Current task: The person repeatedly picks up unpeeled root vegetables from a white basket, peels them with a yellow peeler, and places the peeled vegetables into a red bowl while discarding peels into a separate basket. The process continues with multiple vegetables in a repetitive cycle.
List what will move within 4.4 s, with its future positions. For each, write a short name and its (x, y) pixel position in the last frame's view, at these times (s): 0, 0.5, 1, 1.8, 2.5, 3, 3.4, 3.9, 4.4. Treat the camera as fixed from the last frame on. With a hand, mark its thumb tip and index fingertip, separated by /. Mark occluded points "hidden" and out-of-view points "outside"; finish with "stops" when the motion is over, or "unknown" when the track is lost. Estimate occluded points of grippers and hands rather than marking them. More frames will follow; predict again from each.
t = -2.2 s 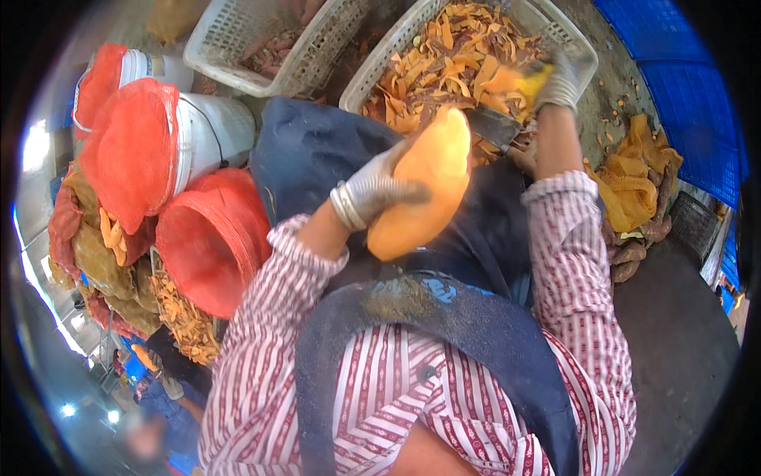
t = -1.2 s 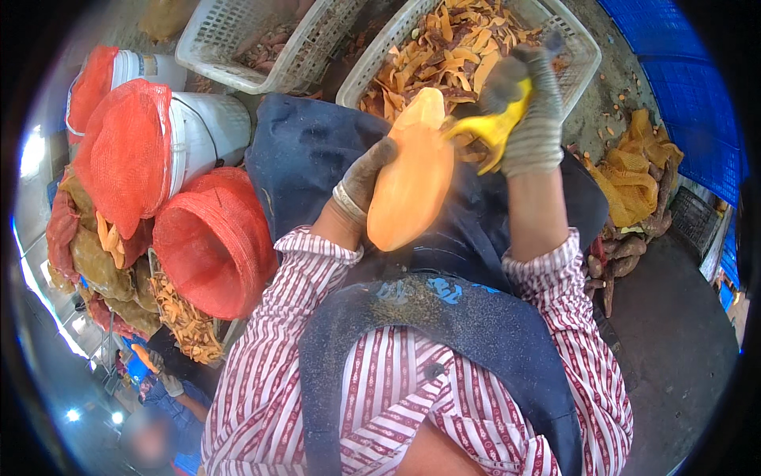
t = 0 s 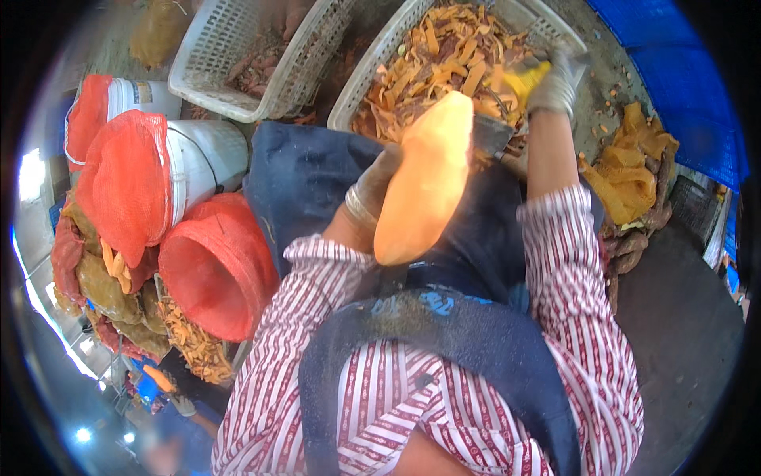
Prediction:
peeled orange sweet potato: (426, 178) (425, 205) (425, 191) (444, 140) (421, 185) (421, 192) (415, 200) (407, 192) (400, 200)
yellow peeler with knife tip: (526, 82) (480, 155) (480, 110) (477, 108) (452, 133) (459, 119) (457, 124) (491, 86) (483, 84)
left hand: (400, 128)/(455, 123) (404, 156)/(463, 154) (411, 160)/(446, 153) (410, 146)/(453, 156) (406, 164)/(434, 152) (402, 151)/(434, 151) (375, 143)/(435, 144) (380, 169)/(422, 160) (364, 161)/(424, 160)
right hand: (558, 42)/(549, 47) (505, 72)/(490, 75) (489, 50)/(479, 57) (495, 55)/(490, 62) (468, 55)/(460, 62) (471, 55)/(465, 63) (460, 57)/(450, 66) (512, 42)/(509, 50) (506, 41)/(504, 51)

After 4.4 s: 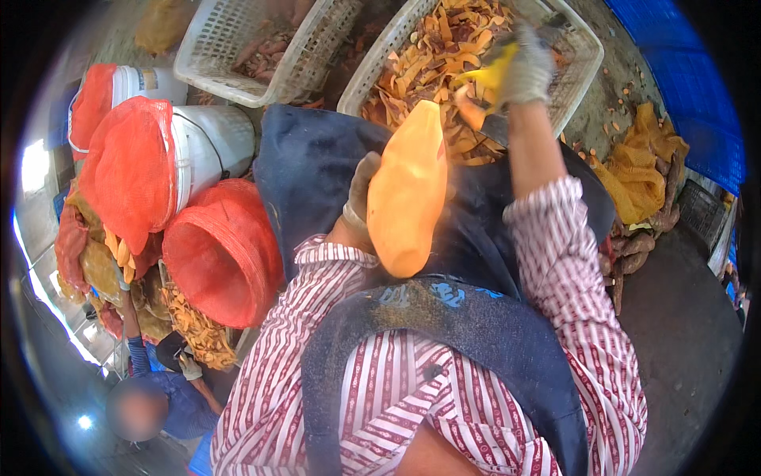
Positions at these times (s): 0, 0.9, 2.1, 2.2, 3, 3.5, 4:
peeled orange sweet potato: (408, 190) (412, 216) (441, 70) (441, 66) (452, 91) (450, 101) (452, 95)
yellow peeler with knife tip: (493, 75) (496, 73) (523, 79) stops
cleaver with wooden handle: (495, 129) (495, 129) (482, 121) (485, 121) (499, 98) (484, 115) (497, 107)
left hand: (372, 151)/(433, 150) (377, 183)/(442, 167) (452, 93)/(415, 56) (453, 88)/(416, 53) (453, 110)/(434, 76) (452, 119)/(431, 84) (428, 77)/(439, 94)
right hand: (517, 32)/(516, 42) (523, 18)/(516, 25) (500, 134)/(506, 122) (509, 133)/(514, 126) (510, 136)/(513, 131) (501, 148)/(503, 142) (505, 144)/(509, 141)

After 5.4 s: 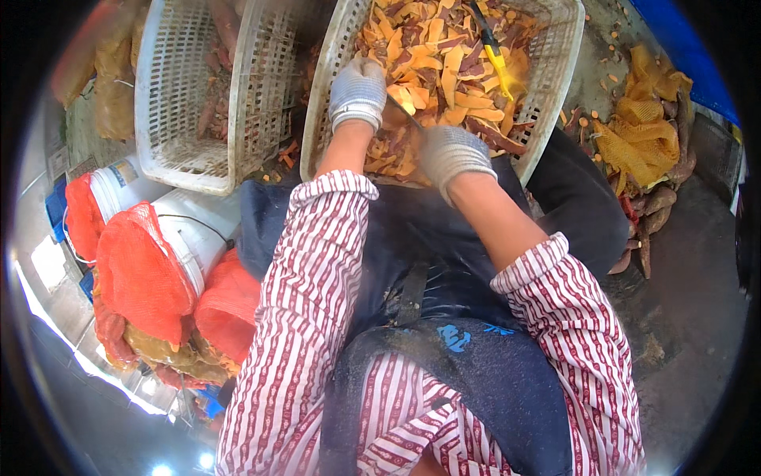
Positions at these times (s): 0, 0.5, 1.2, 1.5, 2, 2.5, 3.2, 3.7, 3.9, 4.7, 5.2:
peeled orange sweet potato: (401, 99) (401, 93) (401, 119) (411, 131) (382, 147) (223, 334) hidden hidden hidden hidden hidden
cut half of peeled sweet potato: hidden hidden (413, 99) (413, 99) (413, 99) (413, 99) (413, 99) (413, 99) (387, 117) (222, 270) (262, 333)
cleaver with wooden handle: (404, 113) (396, 95) (380, 94) (375, 94) (379, 134) (387, 213) (396, 475) (660, 30) outside (402, 196) (449, 161)
left hand: (372, 64)/(369, 68) (371, 53)/(369, 54) (382, 76)/(360, 77) (394, 103)/(398, 114) (348, 136)/(377, 126) (218, 349)/(210, 324) (443, 152)/(410, 106) (487, 133)/(474, 111) (436, 121)/(425, 84) (213, 304)/(200, 264) (265, 342)/(254, 344)
right hand: (432, 144)/(434, 145) (418, 124)/(423, 130) (409, 140)/(416, 136) (419, 143)/(427, 142) (423, 133)/(434, 131) (449, 85)/(448, 101) (507, 94)/(505, 111) (559, 64)/(553, 85) (577, 75)/(571, 92) (471, 96)/(473, 99) (478, 86)/(485, 86)

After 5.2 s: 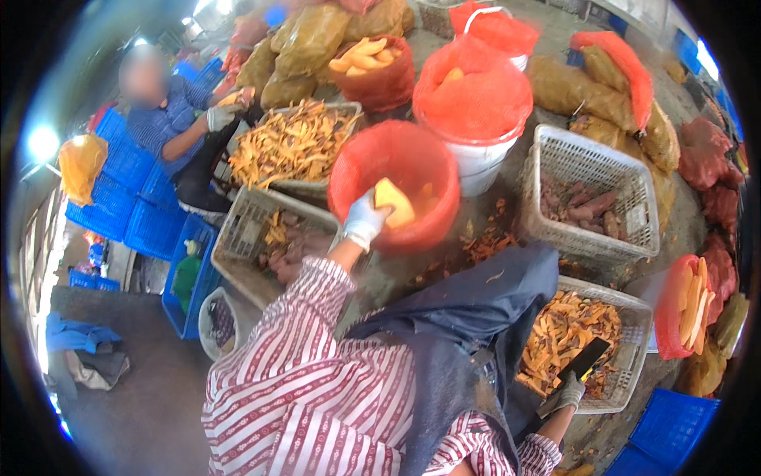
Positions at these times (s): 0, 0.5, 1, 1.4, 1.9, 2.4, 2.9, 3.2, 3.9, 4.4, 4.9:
yellow peeler with knife tip: (582, 375) (582, 375) (582, 375) (582, 375) (582, 375) (582, 375) (582, 375) (593, 376) (617, 346) (599, 350) (609, 348)
cleaver with wooden handle: (585, 359) (597, 351) (600, 337) (583, 353) (587, 351) (608, 348) stops
long red-skinned sweet potato: (594, 206) (594, 206) (594, 206) (597, 202) (597, 195) (635, 223) (626, 298) (618, 303) (605, 313) stops
left hand: (386, 205)/(376, 188) (503, 205)/(506, 186) (570, 204)/(566, 194) (585, 218)/(580, 200) (587, 203)/(583, 192) (615, 194)/(618, 229) (612, 270)/(599, 309) (607, 303)/(597, 304) (590, 323)/(590, 312) (587, 321)/(585, 309) (586, 322)/(584, 312)
right hand: (571, 368)/(566, 373) (577, 371)/(568, 374) (552, 416)/(556, 402) (550, 418)/(549, 413) (552, 411)/(554, 409) (551, 401)/(560, 398) (579, 381)/(580, 384) (583, 376)/(588, 385) (599, 352)/(613, 346) (594, 346)/(600, 343) (591, 347)/(603, 344)

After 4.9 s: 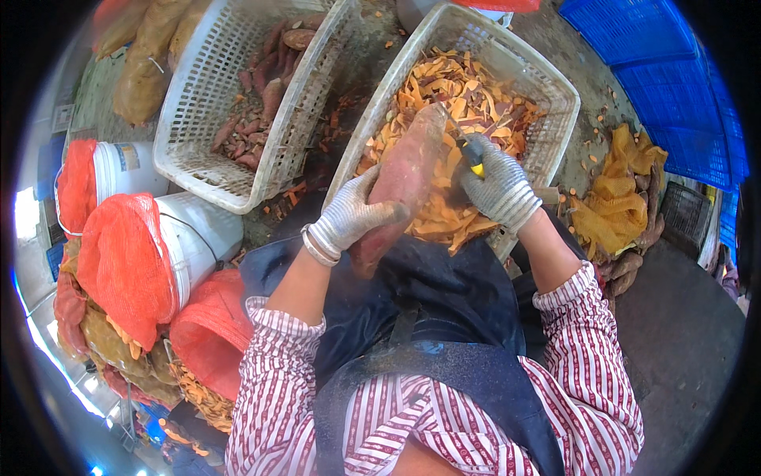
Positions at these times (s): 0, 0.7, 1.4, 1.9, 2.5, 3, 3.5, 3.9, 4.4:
yellow peeler with knife tip: (478, 169) (512, 171) (548, 103) (526, 106) (517, 93) (461, 131) (450, 211) (550, 122) (511, 95)
long red-skinned sweet potato: (402, 184) (391, 208) (401, 225) (407, 220) (412, 226) (404, 232) (403, 222) stops
left hand: (406, 212)/(396, 166) (383, 174)/(399, 156) (402, 172)/(418, 166) (401, 214)/(424, 187) (404, 183)/(431, 183) (398, 179)/(438, 182) (395, 170)/(427, 160) (402, 171)/(427, 166) (401, 175)/(432, 174)
right hand: (461, 171)/(467, 140) (522, 131)/(516, 125) (552, 74)/(540, 79) (542, 76)/(538, 83) (541, 73)/(530, 76) (482, 92)/(475, 101) (487, 134)/(475, 142) (572, 92)/(557, 98) (521, 64)/(514, 70)

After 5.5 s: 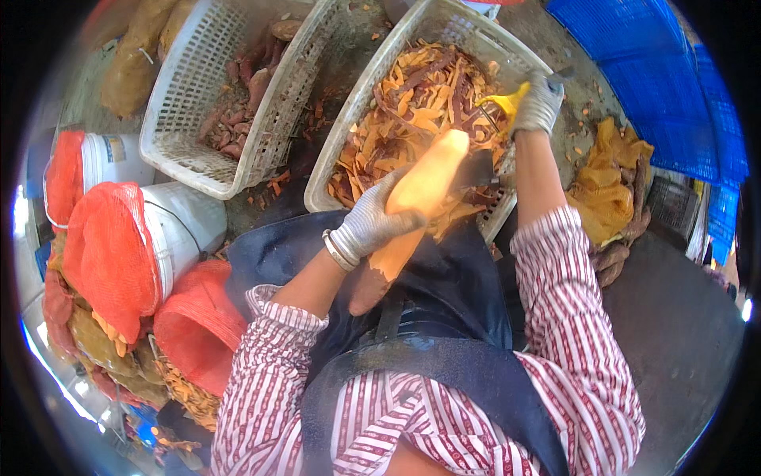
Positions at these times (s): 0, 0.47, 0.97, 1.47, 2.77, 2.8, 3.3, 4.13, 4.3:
yellow peeler with knife tip: (511, 102) (493, 155) (503, 68) (439, 95) (464, 86) (482, 81) (503, 116) (475, 178) (451, 158)
long red-skinned sweet potato: (410, 217) (396, 197) (395, 196) (392, 206) (407, 207) (408, 205) (402, 189) (396, 200) (395, 209)
left hand: (430, 217)/(418, 164) (384, 149)/(413, 152) (373, 144)/(411, 143) (385, 158)/(414, 159) (397, 185)/(424, 178) (397, 182)/(425, 175) (387, 150)/(421, 152) (376, 147)/(416, 154) (384, 158)/(418, 161)
right hand: (526, 63)/(523, 65) (523, 102)/(515, 103) (520, 41)/(520, 53) (446, 60)/(452, 63) (477, 48)/(482, 57) (491, 47)/(493, 55) (524, 80)/(512, 82) (503, 106)/(496, 93) (467, 98)/(461, 98)

